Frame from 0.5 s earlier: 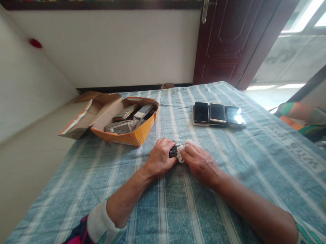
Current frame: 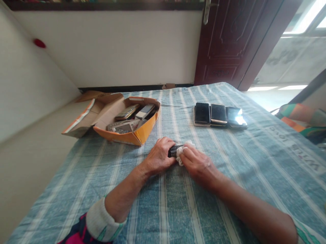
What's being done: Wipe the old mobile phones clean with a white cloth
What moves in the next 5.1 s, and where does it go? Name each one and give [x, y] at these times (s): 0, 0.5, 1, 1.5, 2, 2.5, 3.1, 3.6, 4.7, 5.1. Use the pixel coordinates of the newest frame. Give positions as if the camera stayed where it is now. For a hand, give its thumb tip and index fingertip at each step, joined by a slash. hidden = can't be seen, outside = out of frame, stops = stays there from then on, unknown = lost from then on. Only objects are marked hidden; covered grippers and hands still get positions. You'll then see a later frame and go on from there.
white cloth: [181, 154] [182, 152] [180, 154] [179, 153] [182, 148] [181, 149] [180, 149] [183, 150] [191, 142] [183, 143]
black keypad phone: [175, 151] [175, 151] [176, 150] [174, 150] [175, 148] [178, 145] [182, 144] [183, 145] [182, 148] [193, 143]
left hand: [175, 158]/[178, 150] [175, 159]/[179, 150] [172, 159]/[178, 150] [172, 159]/[177, 151] [177, 154]/[178, 146] [176, 155]/[178, 147] [175, 154]/[179, 147] [175, 155]/[179, 145] [178, 154]/[177, 148] [176, 150]/[179, 148]
right hand: [183, 158]/[181, 160] [186, 155]/[182, 156] [180, 161]/[178, 162] [179, 161]/[176, 161] [184, 151]/[180, 153] [180, 155]/[177, 157] [177, 156]/[176, 159] [182, 158]/[181, 161] [195, 143]/[187, 142] [179, 157]/[175, 158]

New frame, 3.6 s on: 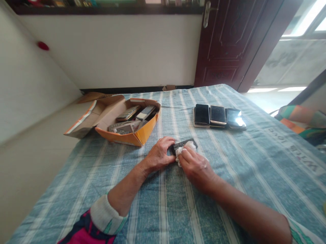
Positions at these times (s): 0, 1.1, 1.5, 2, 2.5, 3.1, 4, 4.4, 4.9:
white cloth: [183, 151] [190, 143] [182, 144] [193, 139] [195, 137] [189, 139] [188, 141] [185, 143] [184, 144]
black keypad phone: [182, 146] [182, 149] [192, 144] [184, 148] [184, 148] [181, 149] [178, 140] [173, 145] [171, 144]
left hand: [175, 156]/[179, 146] [178, 155]/[177, 148] [176, 151]/[178, 149] [178, 156]/[180, 139] [179, 155]/[182, 141] [180, 150]/[181, 146] [180, 147]/[178, 141] [181, 148]/[180, 147] [178, 149]/[176, 145]
right hand: [181, 159]/[180, 162] [194, 144]/[186, 143] [178, 157]/[174, 159] [198, 139]/[190, 138] [197, 138]/[192, 134] [194, 140]/[188, 134] [189, 142]/[184, 137] [191, 147]/[179, 141] [190, 147]/[180, 145]

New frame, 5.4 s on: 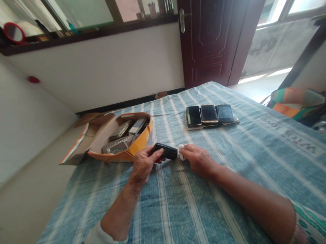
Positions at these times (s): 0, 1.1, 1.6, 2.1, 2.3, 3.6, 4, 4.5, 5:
white cloth: [181, 152] [186, 145] [185, 146] [180, 150] [181, 151] [186, 149] [184, 150] [178, 160] [190, 145]
black keypad phone: [165, 151] [166, 149] [167, 153] [169, 155] [170, 156] [169, 151] [168, 148] [168, 147] [171, 148]
left hand: [164, 150]/[163, 149] [165, 150]/[162, 148] [165, 156]/[164, 151] [167, 158]/[167, 152] [165, 153]/[166, 154] [162, 149]/[165, 149] [160, 148]/[163, 148] [158, 148]/[162, 148] [161, 149]/[165, 148]
right hand: [188, 155]/[179, 156] [193, 145]/[183, 142] [191, 146]/[181, 142] [187, 153]/[176, 152] [187, 153]/[176, 153] [187, 149]/[182, 147] [186, 153]/[180, 151] [184, 161]/[175, 160] [191, 144]/[187, 140]

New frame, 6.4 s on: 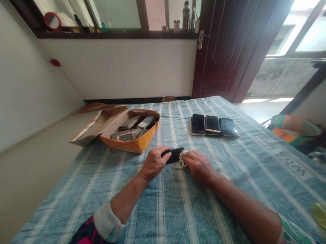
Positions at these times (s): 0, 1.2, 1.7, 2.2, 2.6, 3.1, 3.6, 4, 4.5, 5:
white cloth: [183, 158] [183, 157] [189, 152] [198, 144] stops
black keypad phone: [173, 155] [173, 156] [173, 154] [174, 151] [179, 140] [179, 136] [183, 128] [186, 126] stops
left hand: [170, 153]/[173, 151] [176, 161]/[172, 158] [173, 161]/[169, 157] [167, 156]/[169, 152] [173, 137]/[178, 132] [183, 145]/[178, 133] [185, 136]/[183, 129] [186, 133]/[187, 127] [186, 133]/[186, 126] [183, 143]/[183, 133]
right hand: [187, 160]/[182, 163] [188, 158]/[182, 160] [195, 151]/[187, 147] [203, 140]/[199, 137] stops

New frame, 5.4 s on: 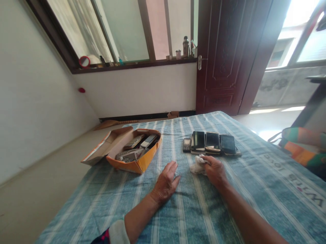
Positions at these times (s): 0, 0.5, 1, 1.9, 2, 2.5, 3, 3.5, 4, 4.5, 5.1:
left hand: [178, 176]/[180, 165] [177, 177]/[179, 166] [177, 178]/[179, 166] [177, 178]/[179, 167] [177, 178]/[179, 167] [177, 178]/[180, 167] [177, 179]/[179, 168] [177, 181]/[179, 171] [177, 178]/[178, 170] [138, 152]/[140, 151] [141, 162]/[142, 161]
right hand: [203, 162]/[198, 158] [205, 164]/[198, 159] [204, 164]/[198, 159] [205, 165]/[198, 160] [204, 165]/[198, 160] [204, 165]/[198, 160] [203, 164]/[198, 160] [204, 167]/[199, 162] stops

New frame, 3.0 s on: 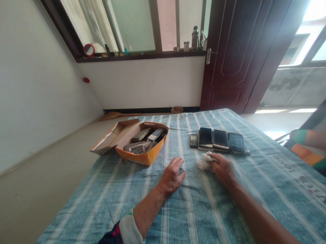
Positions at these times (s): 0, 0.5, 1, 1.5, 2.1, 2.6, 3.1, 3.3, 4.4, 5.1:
white cloth: [205, 162] [206, 164] [205, 165] [204, 165] [204, 164] [204, 164] [203, 164] [199, 160] [201, 161] [193, 157]
dark grey rounded phone: hidden hidden hidden hidden [152, 147] [146, 142] [166, 152] [182, 164] [191, 168] [186, 163]
left hand: [183, 172]/[186, 162] [184, 174]/[186, 165] [185, 171]/[186, 164] [146, 144]/[148, 143] [148, 154]/[149, 153] [146, 143]/[146, 139] [167, 152]/[167, 146] [183, 166]/[183, 160] [191, 172]/[193, 164] [189, 166]/[190, 161]
right hand: [211, 160]/[205, 155] [211, 162]/[206, 157] [211, 163]/[206, 158] [211, 164]/[205, 159] [211, 163]/[204, 159] [210, 163]/[204, 158] [209, 163]/[203, 158] [207, 162]/[200, 156] [203, 159]/[198, 153] [195, 169]/[186, 164]

